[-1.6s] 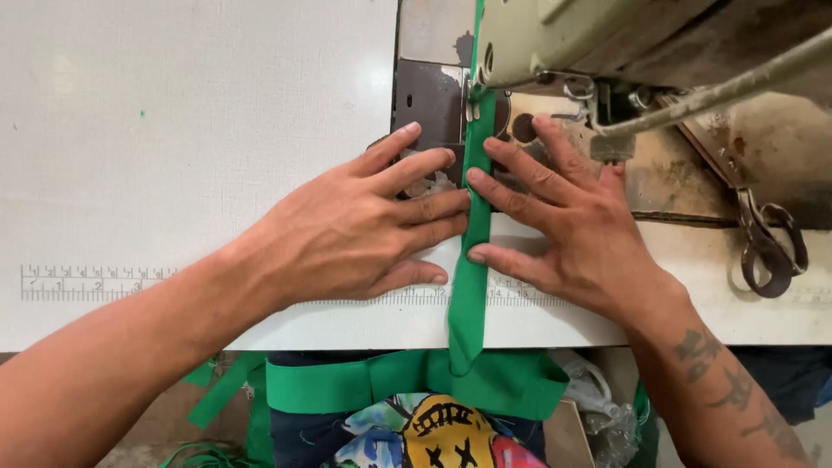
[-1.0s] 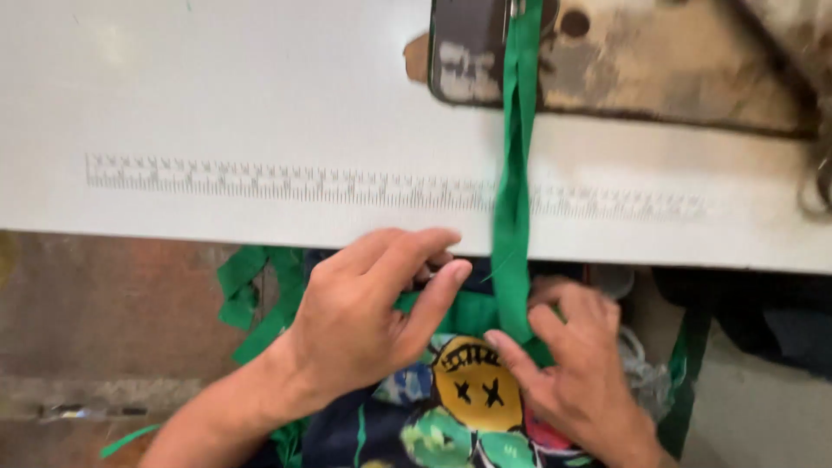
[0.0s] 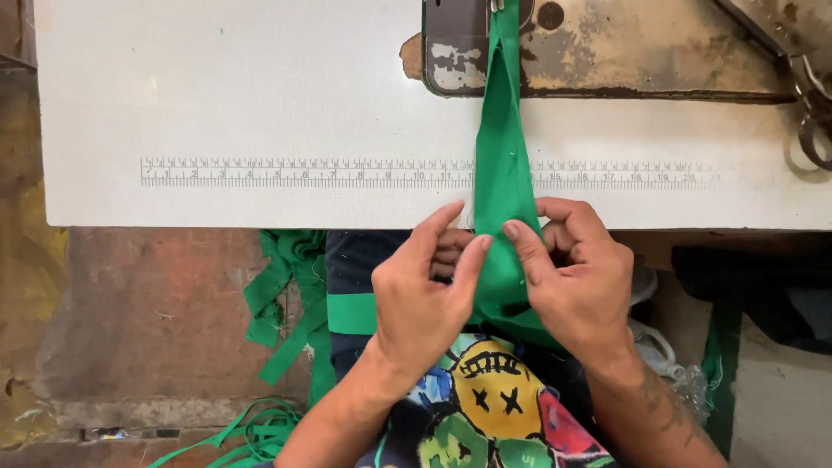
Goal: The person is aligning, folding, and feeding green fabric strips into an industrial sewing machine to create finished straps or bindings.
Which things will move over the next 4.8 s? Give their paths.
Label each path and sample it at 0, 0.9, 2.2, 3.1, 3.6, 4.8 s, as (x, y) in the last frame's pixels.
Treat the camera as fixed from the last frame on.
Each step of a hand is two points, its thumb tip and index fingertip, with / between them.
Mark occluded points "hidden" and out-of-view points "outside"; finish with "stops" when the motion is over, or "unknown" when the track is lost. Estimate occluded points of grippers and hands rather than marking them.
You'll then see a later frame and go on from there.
green fabric strip, partly folded and stitched: (504, 208) (509, 180) (509, 146) (509, 109) (512, 160) (508, 146)
left hand: (486, 243)/(462, 204) (497, 185)/(511, 140) (482, 217)/(499, 175) (482, 106)/(502, 71) (500, 213)/(484, 184) (483, 177)/(501, 136)
right hand: (513, 226)/(527, 209) (517, 257)/(492, 187) (500, 202)/(498, 124) (513, 97)/(507, 28) (514, 200)/(535, 148) (489, 276)/(474, 226)

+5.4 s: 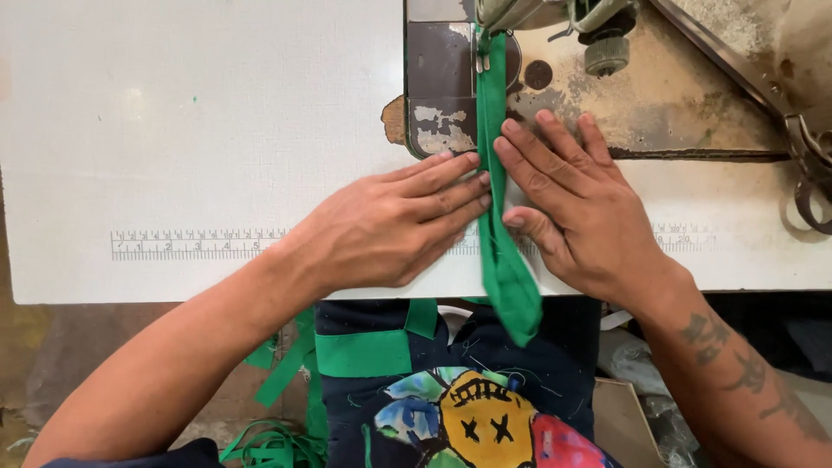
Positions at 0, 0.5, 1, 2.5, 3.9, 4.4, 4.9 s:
green fabric strip, partly folded and stitched: (494, 208) (495, 208) (498, 172) (482, 250) (496, 213) (497, 217) (497, 210)
left hand: (459, 239)/(490, 200) (462, 260)/(482, 220) (456, 214)/(486, 160) (463, 317)/(450, 305) (473, 295)/(485, 275) (476, 260)/(496, 214) (472, 268)/(491, 216)
right hand: (507, 215)/(501, 147) (481, 251)/(489, 179) (498, 203)/(492, 128) (463, 296)/(525, 261) (501, 284)/(476, 234) (502, 287)/(484, 281) (487, 242)/(488, 167)

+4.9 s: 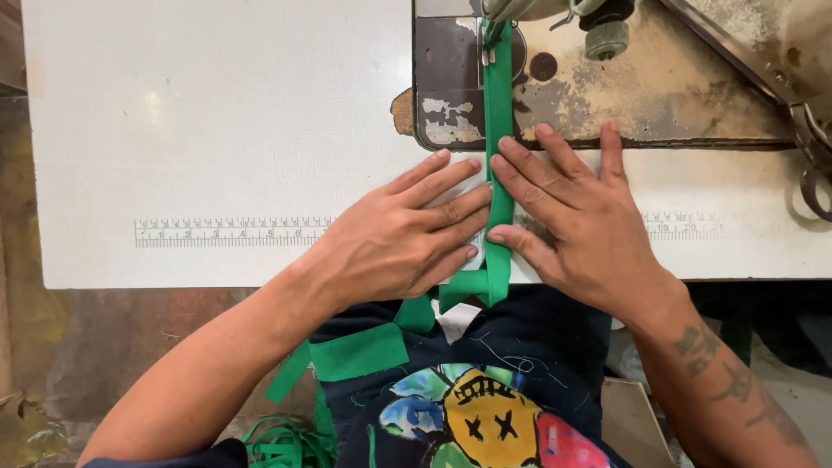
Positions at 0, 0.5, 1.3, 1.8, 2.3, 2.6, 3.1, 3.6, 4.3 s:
green fabric strip, partly folded and stitched: (501, 202) (500, 178) (493, 175) (555, 204) (667, 201) (535, 264) (512, 260) (513, 235) (503, 234)
flat green fabric strip: (358, 352) (358, 352) (358, 352) (344, 361) (371, 367) (414, 376) (358, 360) stops
left hand: (476, 258)/(494, 207) (472, 252)/(491, 211) (477, 174)/(493, 124) (398, 381)/(390, 384) (510, 378)/(535, 364) (439, 300)/(441, 336) (497, 293)/(493, 275) (502, 306)/(496, 304) (489, 267)/(500, 213)
right hand: (491, 234)/(491, 159) (487, 234)/(488, 161) (498, 146)/(490, 81) (585, 222)/(593, 194) (687, 172)/(653, 176) (550, 284)/(566, 286) (522, 306)/(532, 247) (527, 310)/(490, 248) (536, 236)/(553, 173)

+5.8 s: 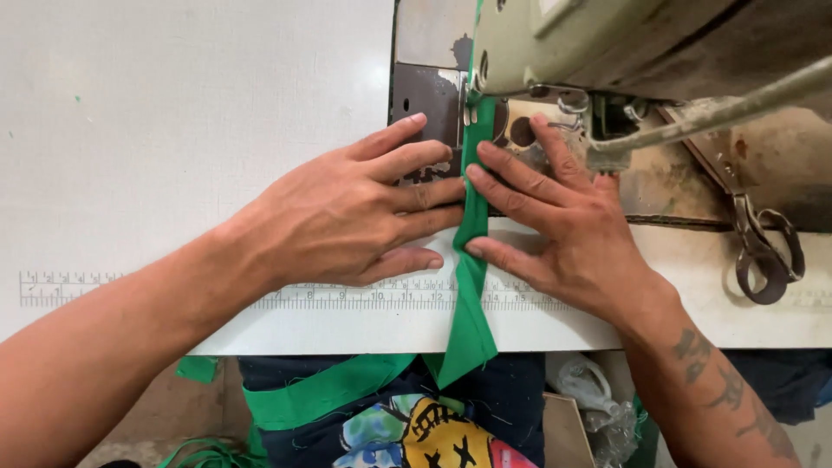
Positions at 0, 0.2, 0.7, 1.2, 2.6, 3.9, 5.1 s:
green fabric strip, partly folded and stitched: (473, 227) (474, 228) (482, 304) (476, 280) (475, 273) (466, 285) (473, 278)
left hand: (440, 268)/(466, 213) (448, 252)/(467, 198) (444, 351)/(426, 313) (460, 362)/(458, 346) (446, 334)/(468, 285) (459, 237)/(473, 180) (444, 345)/(438, 320)
right hand: (473, 247)/(468, 173) (479, 228)/(473, 156) (492, 336)/(525, 294) (478, 342)/(459, 288) (467, 309)/(473, 236) (425, 332)/(499, 250) (474, 354)/(452, 288)

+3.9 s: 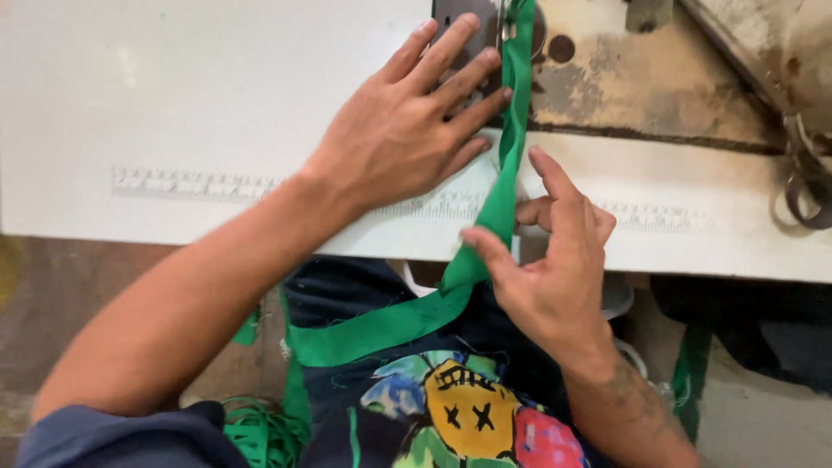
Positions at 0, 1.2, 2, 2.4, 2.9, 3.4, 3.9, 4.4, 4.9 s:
green fabric strip, partly folded and stitched: (502, 202) (508, 204) (509, 194) (515, 196) (510, 182) (511, 169) (512, 133) (493, 193) (493, 193)
flat green fabric strip: (358, 337) (358, 337) (358, 337) (358, 337) (358, 337) (358, 337) (358, 337) (314, 345) (323, 346)
left hand: (497, 147)/(512, 91) (480, 248)/(475, 226) (483, 222)/(503, 180) (475, 224)/(505, 182) (483, 220)/(501, 179) (479, 230)/(501, 181) (488, 146)/(497, 107) (455, 328)/(396, 241) (474, 309)/(410, 239)
right hand: (462, 236)/(536, 152) (507, 277)/(487, 211) (515, 178)/(504, 128) (519, 262)/(555, 289) (493, 215)/(504, 125) (494, 225)/(502, 136) (509, 156)/(506, 73) (573, 239)/(592, 214) (498, 272)/(526, 238)

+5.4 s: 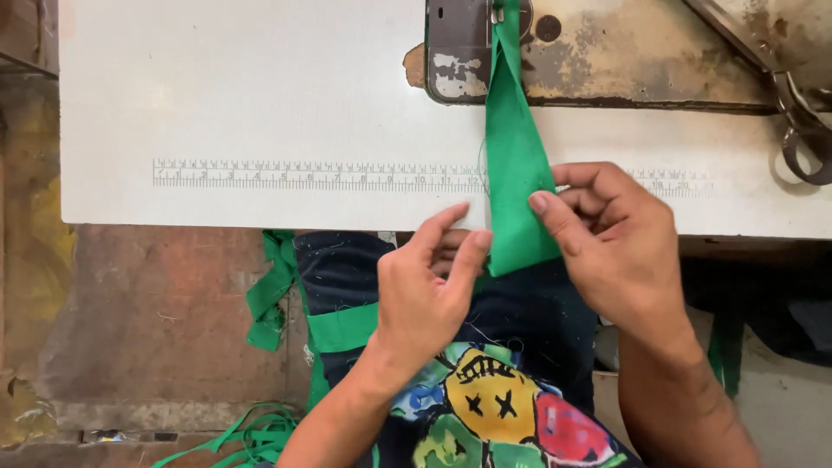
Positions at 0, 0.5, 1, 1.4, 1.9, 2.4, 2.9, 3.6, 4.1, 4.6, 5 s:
green fabric strip, partly folded and stitched: (517, 182) (511, 165) (509, 157) (508, 159) (510, 131) (507, 134) (506, 83) (484, 183) (484, 183) (484, 183) (490, 164)
flat green fabric strip: (343, 328) (343, 328) (343, 328) (343, 328) (343, 328) (343, 328) (343, 328) (356, 339) (347, 354) (334, 347) (338, 352)
large metal scissors: (779, 75) (779, 75) (779, 75) (779, 75) (779, 75) (779, 75) (779, 75) (687, 205) (622, 296) (630, 314) (747, 101)
left hand: (485, 238)/(468, 204) (496, 243)/(492, 221) (488, 255)/(488, 253) (487, 188)/(506, 142) (488, 187)/(507, 140) (477, 197)/(499, 155) (481, 125)/(498, 91) (467, 314)/(466, 319) (459, 336)/(457, 350) (433, 312)/(456, 300) (477, 265)/(467, 250)
right hand: (537, 201)/(547, 179) (530, 238)/(498, 178) (516, 247)/(491, 184) (512, 244)/(493, 214) (498, 176)/(500, 90) (495, 187)/(493, 106) (504, 124)/(496, 48) (703, 77)/(708, 81) (549, 308)/(592, 301) (560, 314)/(591, 303) (679, 95)/(689, 65)

